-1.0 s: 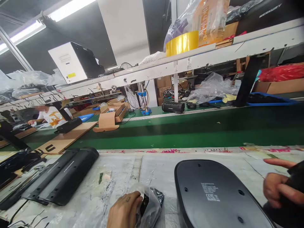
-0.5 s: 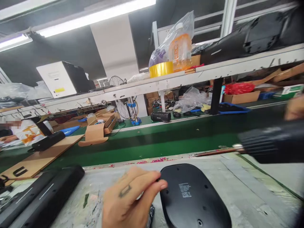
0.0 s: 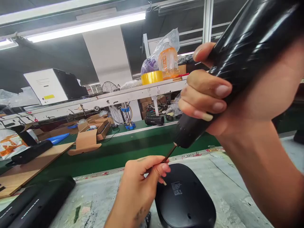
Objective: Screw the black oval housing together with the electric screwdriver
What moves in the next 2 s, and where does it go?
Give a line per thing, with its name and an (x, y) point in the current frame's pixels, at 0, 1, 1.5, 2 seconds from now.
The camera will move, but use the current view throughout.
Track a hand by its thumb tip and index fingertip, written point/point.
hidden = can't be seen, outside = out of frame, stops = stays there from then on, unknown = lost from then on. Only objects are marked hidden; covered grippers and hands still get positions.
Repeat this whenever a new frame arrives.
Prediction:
black electric screwdriver: hidden (168, 78) (168, 83) (155, 86)
small black screw: (156, 174) (166, 154) hidden hidden
left hand: (167, 162)/(173, 163) (163, 172)/(164, 167) unknown

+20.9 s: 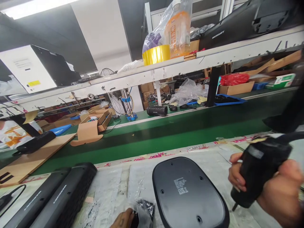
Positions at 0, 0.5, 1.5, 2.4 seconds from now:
black electric screwdriver: hidden hidden (182, 36) (162, 66)

